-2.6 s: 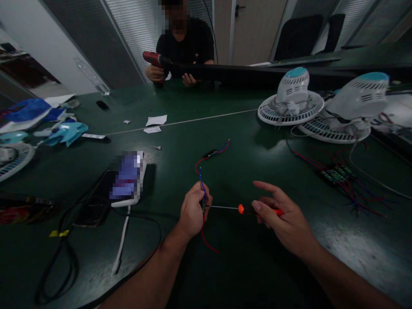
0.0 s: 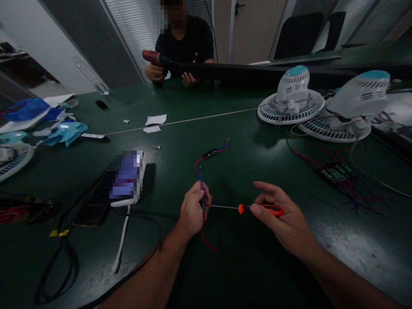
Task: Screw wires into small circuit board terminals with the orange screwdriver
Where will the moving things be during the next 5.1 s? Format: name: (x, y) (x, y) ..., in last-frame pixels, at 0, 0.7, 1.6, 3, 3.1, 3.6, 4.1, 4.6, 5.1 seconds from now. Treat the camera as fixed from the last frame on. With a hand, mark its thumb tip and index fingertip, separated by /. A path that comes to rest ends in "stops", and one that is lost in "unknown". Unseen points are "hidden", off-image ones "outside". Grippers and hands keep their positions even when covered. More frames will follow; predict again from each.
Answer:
orange and black screwdriver: (245, 209) (244, 208) (244, 208) (249, 203) (250, 201) (246, 200) (251, 193) (254, 188) (245, 175)
small circuit board with red and blue wires: (204, 203) (203, 202) (204, 203) (211, 201) (211, 200) (214, 191) (215, 183) (215, 158) (215, 157)
left hand: (203, 190)/(208, 196) (202, 190)/(208, 196) (203, 191)/(208, 197) (213, 186)/(214, 191) (215, 185)/(216, 184) (218, 193)/(220, 177) (219, 186)/(217, 175) (217, 162)/(222, 157) (212, 161)/(215, 159)
right hand: (254, 203)/(253, 186) (253, 203)/(252, 186) (252, 200)/(251, 185) (253, 205)/(248, 202) (254, 202)/(249, 199) (249, 203)/(244, 199) (256, 195)/(250, 194) (259, 189)/(253, 189) (252, 184)/(244, 174)

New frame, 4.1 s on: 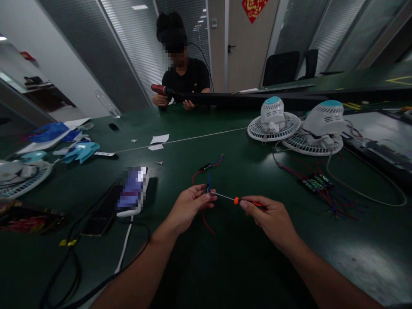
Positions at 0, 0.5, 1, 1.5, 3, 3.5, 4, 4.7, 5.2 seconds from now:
orange and black screwdriver: (238, 201) (241, 196) (234, 185) (235, 185) (316, 187) (284, 189) (227, 205) (238, 197) (230, 213)
small circuit board with red and blue wires: (208, 192) (209, 171) stops
small circuit board with red and blue wires: hidden hidden hidden hidden hidden (275, 193) (212, 213) (195, 201) (197, 204)
left hand: (212, 195)/(211, 186) (212, 175)/(216, 170) (207, 174)/(210, 172) (206, 172)/(208, 170) (218, 205)/(222, 200) (217, 200)/(220, 199) (214, 191)/(219, 208) (193, 185)/(203, 199) (195, 186)/(202, 204)
right hand: (242, 202)/(239, 202) (244, 196)/(242, 198) (239, 193)/(234, 185) (241, 192)/(237, 185) (309, 193)/(309, 185) (274, 199)/(281, 205) (211, 207)/(216, 215) (241, 207)/(235, 200) (237, 217)/(228, 215)

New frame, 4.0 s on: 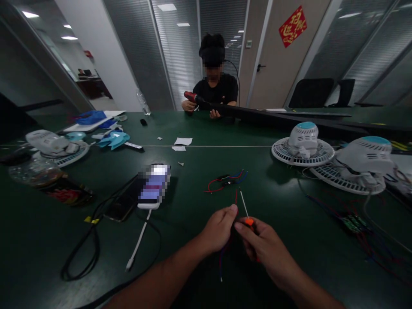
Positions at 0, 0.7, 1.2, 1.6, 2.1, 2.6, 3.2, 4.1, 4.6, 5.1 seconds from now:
orange and black screwdriver: (249, 223) (261, 218) (253, 233) (252, 234) (255, 239) (258, 241) (257, 241) (256, 240) stops
small circuit board with red and blue wires: (232, 228) (215, 211) (217, 214) (217, 215) (220, 219) (222, 223) (222, 222) (221, 222) stops
left hand: (237, 205)/(239, 224) (216, 194)/(222, 210) (218, 195)/(221, 216) (217, 197)/(222, 215) (223, 201)/(223, 219) (225, 205)/(225, 221) (224, 204)/(225, 222) (224, 203)/(225, 221) stops
right hand: (233, 221)/(236, 231) (266, 230)/(257, 220) (260, 239)/(250, 235) (259, 240)/(249, 236) (266, 233)/(254, 225) (261, 242)/(256, 242) (260, 235)/(254, 251) (264, 237)/(250, 236) (264, 235)/(252, 227) (264, 237)/(256, 228)

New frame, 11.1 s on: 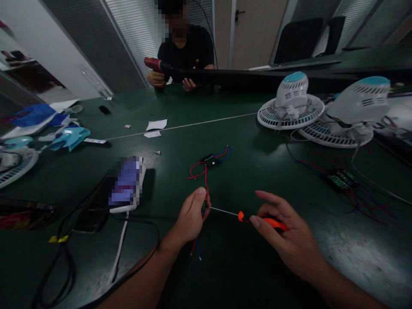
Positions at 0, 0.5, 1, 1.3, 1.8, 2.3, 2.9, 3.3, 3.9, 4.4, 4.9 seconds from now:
right hand: (254, 216)/(253, 194) (260, 209)/(252, 192) (255, 213)/(256, 190) stops

